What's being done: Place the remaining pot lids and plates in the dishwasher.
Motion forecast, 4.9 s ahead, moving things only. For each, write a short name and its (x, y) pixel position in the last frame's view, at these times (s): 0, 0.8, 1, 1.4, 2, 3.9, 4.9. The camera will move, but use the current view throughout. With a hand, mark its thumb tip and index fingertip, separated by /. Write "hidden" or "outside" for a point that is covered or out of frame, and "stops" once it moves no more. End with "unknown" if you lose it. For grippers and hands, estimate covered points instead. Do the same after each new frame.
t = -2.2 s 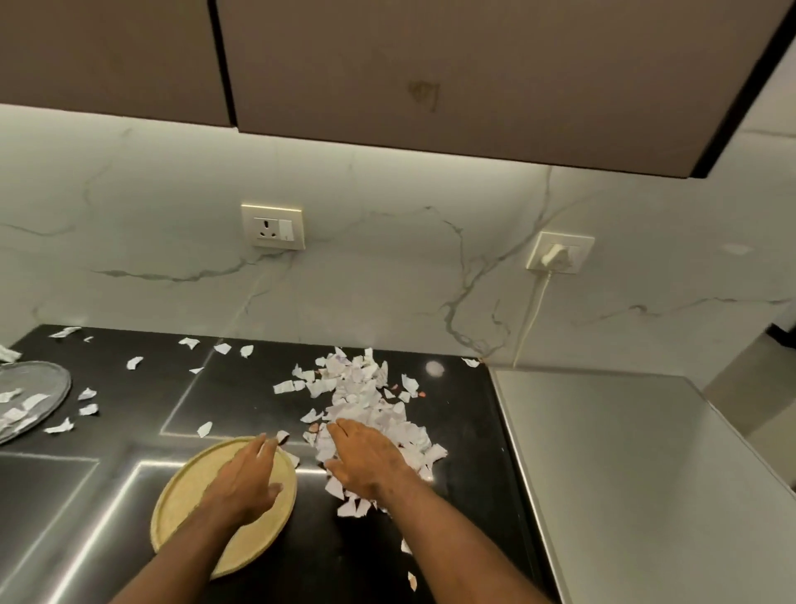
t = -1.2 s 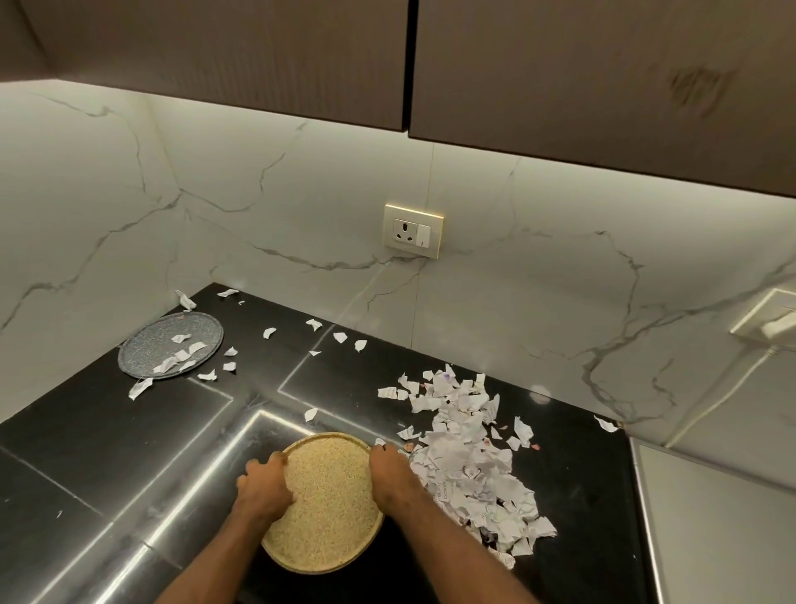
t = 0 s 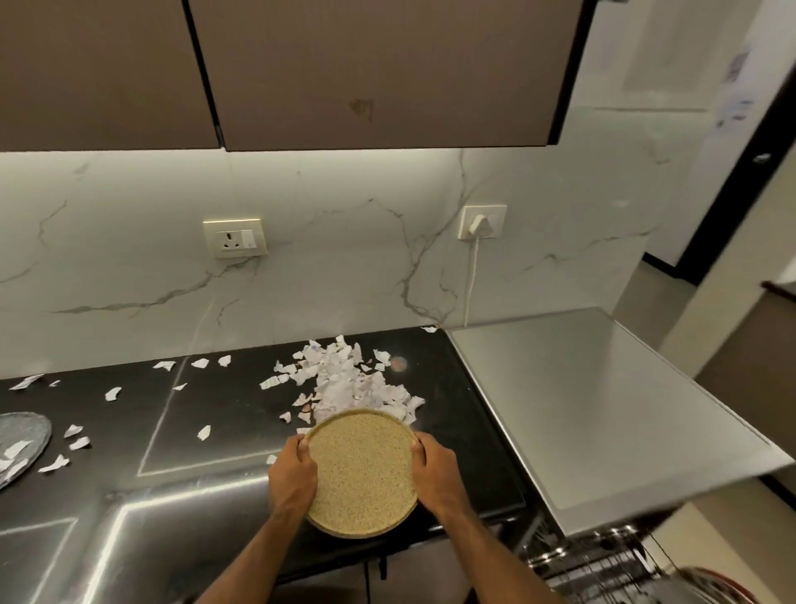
beige speckled plate: (361, 473) (534, 556) outside outside outside outside outside
left hand: (306, 441)/(314, 448) (468, 476)/(474, 483) (520, 526)/(525, 532) (630, 597)/(625, 593) outside outside (680, 502)/(678, 464)
right hand: (419, 444)/(410, 448) (603, 554)/(590, 545) outside outside outside outside (699, 504)/(698, 474)

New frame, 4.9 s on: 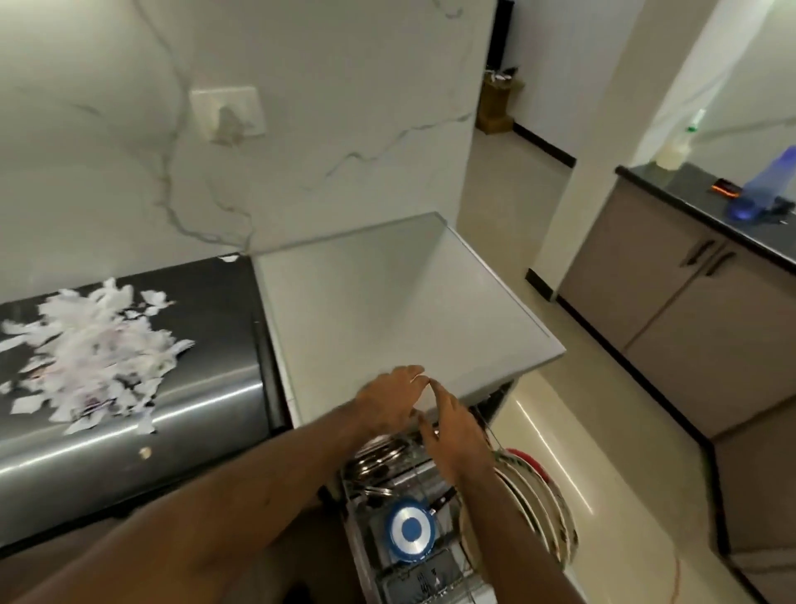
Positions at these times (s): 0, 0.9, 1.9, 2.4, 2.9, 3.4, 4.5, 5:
left hand: (417, 408)/(426, 370) outside outside outside outside outside outside outside
right hand: (415, 411)/(431, 380) outside outside outside outside outside outside outside

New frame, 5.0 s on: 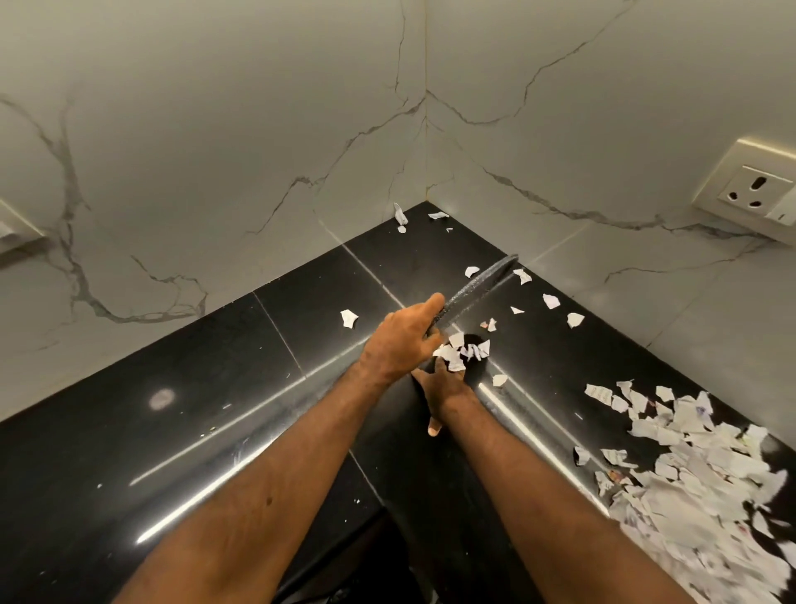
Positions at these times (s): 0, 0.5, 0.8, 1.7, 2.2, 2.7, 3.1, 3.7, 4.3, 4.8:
gray speckled plate: (473, 291) (432, 326) (469, 426) outside outside outside outside outside outside outside
left hand: (437, 330)/(435, 318) (410, 355)/(401, 337) (418, 440)/(417, 419) outside outside outside outside outside outside outside
right hand: (427, 420)/(415, 367) (489, 417)/(493, 424) (515, 482)/(514, 481) unknown

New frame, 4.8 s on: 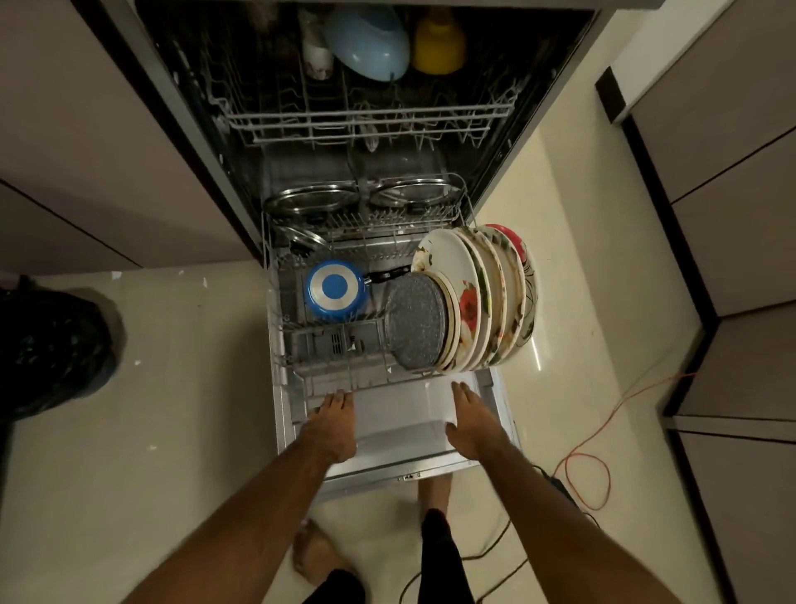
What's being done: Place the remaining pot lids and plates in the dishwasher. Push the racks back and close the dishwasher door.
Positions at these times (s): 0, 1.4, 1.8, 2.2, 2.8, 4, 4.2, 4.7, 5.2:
lower dishwasher rack: (377, 299) (368, 229) (365, 203) (361, 183) (358, 176) (360, 188) stops
dishwasher door: (396, 423) (396, 423) (396, 423) (396, 423) (396, 423) (396, 423) (386, 350) (387, 353) (393, 357)
left hand: (348, 441)/(344, 386) (348, 361)/(331, 306) (339, 321)/(327, 266) (333, 287)/(324, 234) (322, 266)/(320, 218) (371, 486)/(381, 420) (364, 508)/(382, 439) (359, 486)/(381, 435) (362, 496)/(389, 425)
right hand: (446, 424)/(458, 380) (437, 344)/(440, 294) (430, 303)/(431, 256) (422, 268)/(424, 224) (422, 257)/(419, 212) (401, 461)/(404, 412) (404, 487)/(404, 428) (415, 482)/(407, 435) (426, 479)/(413, 416)

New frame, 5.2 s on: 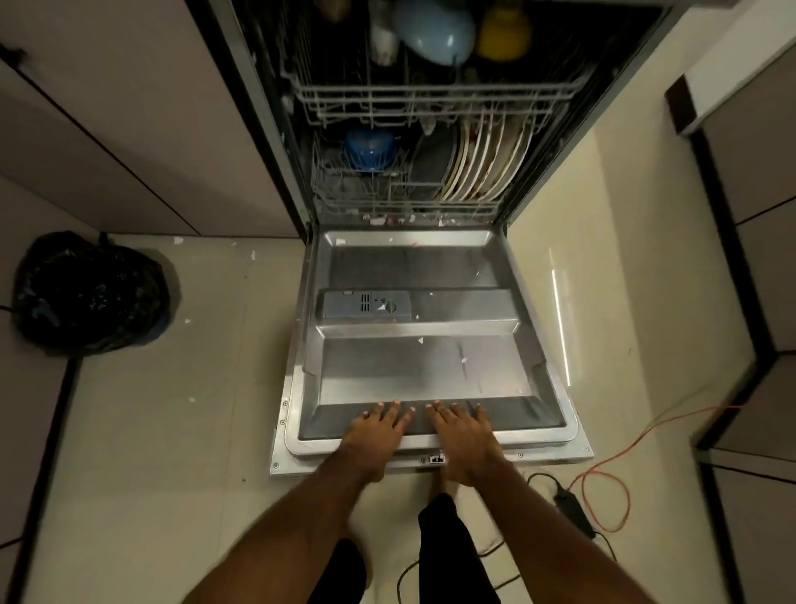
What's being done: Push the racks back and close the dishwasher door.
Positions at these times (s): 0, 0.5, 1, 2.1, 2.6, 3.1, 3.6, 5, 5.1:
dishwasher door: (420, 339) (445, 296) (448, 152) (444, 124) (441, 125) (444, 130) (401, 133) stops
left hand: (374, 466)/(408, 404) (377, 365)/(424, 252) (382, 104)/outside outside outside outside outside outside outside
right hand: (438, 461)/(432, 399) (464, 360)/(455, 269) (482, 95)/outside (516, 7)/outside outside outside outside outside outside

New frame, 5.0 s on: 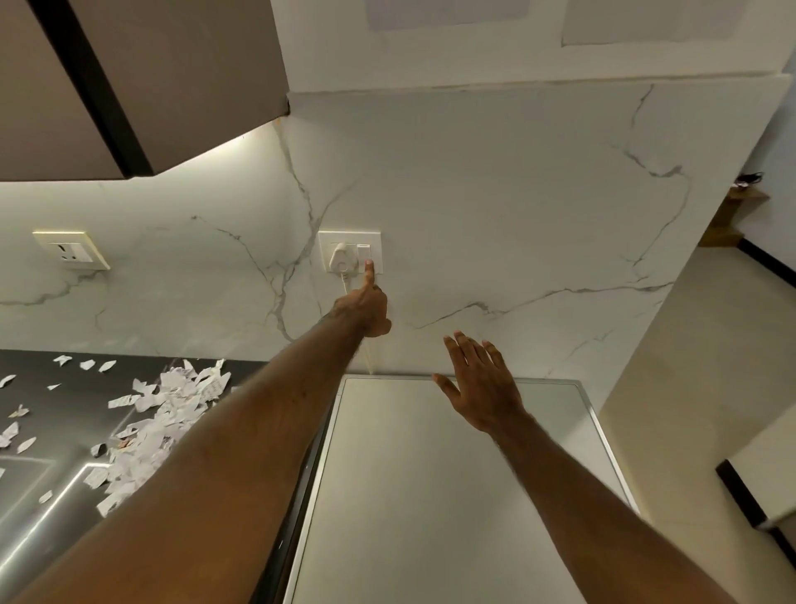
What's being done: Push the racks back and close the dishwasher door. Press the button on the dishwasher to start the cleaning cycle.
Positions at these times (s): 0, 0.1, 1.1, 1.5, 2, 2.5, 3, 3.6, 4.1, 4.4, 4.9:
left hand: (383, 324)/(375, 293) (381, 329)/(373, 297) outside outside outside outside outside outside outside outside outside
right hand: (438, 373)/(455, 342) (439, 374)/(456, 343) outside/(416, 551) outside outside outside outside outside outside outside outside

